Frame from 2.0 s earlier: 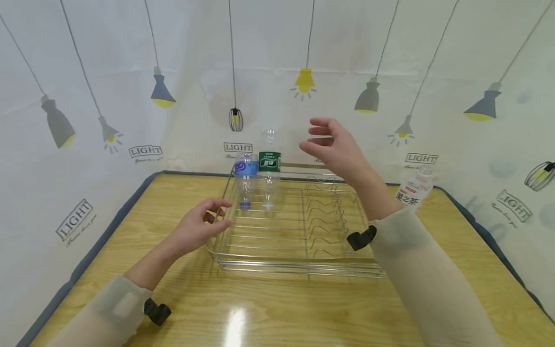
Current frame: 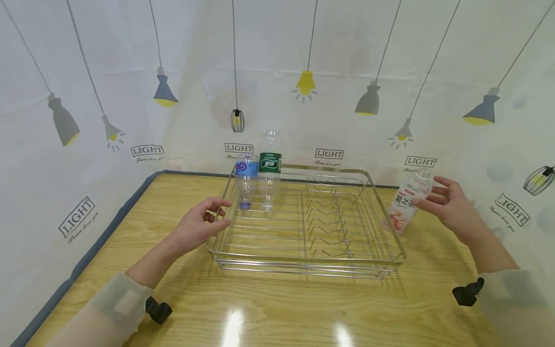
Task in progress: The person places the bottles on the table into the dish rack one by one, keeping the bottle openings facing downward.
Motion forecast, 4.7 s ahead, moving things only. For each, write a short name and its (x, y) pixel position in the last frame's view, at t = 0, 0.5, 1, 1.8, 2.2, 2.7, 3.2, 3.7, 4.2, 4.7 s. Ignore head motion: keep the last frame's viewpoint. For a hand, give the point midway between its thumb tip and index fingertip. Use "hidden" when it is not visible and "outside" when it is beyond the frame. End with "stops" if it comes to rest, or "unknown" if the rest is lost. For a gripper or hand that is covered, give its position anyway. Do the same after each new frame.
pink and white peach tea bottle: (408, 200) (409, 201) (415, 197) (421, 172) (393, 171) (351, 183) (325, 195) (309, 194) (303, 194) (296, 193)
left hand: (234, 212) (234, 211) (234, 211) (233, 196) (252, 192) (271, 187) (290, 179) (298, 189) (287, 191) (272, 191)
right hand: (419, 186) (411, 186) (417, 182) (424, 157) (395, 158) (352, 168) (319, 181) (307, 194) (314, 195) (329, 196)

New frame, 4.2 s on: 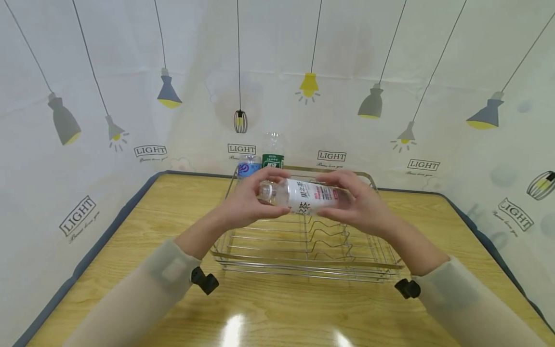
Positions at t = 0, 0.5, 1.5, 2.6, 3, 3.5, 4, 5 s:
pink and white peach tea bottle: (306, 196) (299, 195) (300, 200) (294, 182) (296, 181) (297, 182) (301, 178) (310, 156)
left hand: (290, 192) (274, 193) (295, 201) (287, 180) (288, 179) (289, 180) (273, 187) (233, 209)
right hand: (317, 197) (332, 198) (323, 189) (310, 176) (305, 176) (303, 176) (309, 172) (317, 152)

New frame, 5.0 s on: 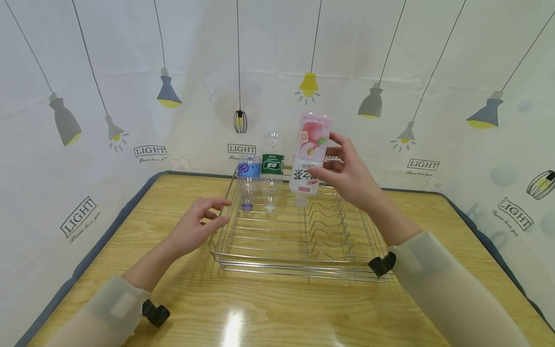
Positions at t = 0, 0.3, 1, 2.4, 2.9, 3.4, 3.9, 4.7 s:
pink and white peach tea bottle: (310, 156) (304, 146) (287, 136) (298, 154) (297, 164) (295, 170) stops
right hand: (317, 152) (311, 143) (295, 134) (304, 149) (303, 158) (302, 161) (300, 164) (300, 166)

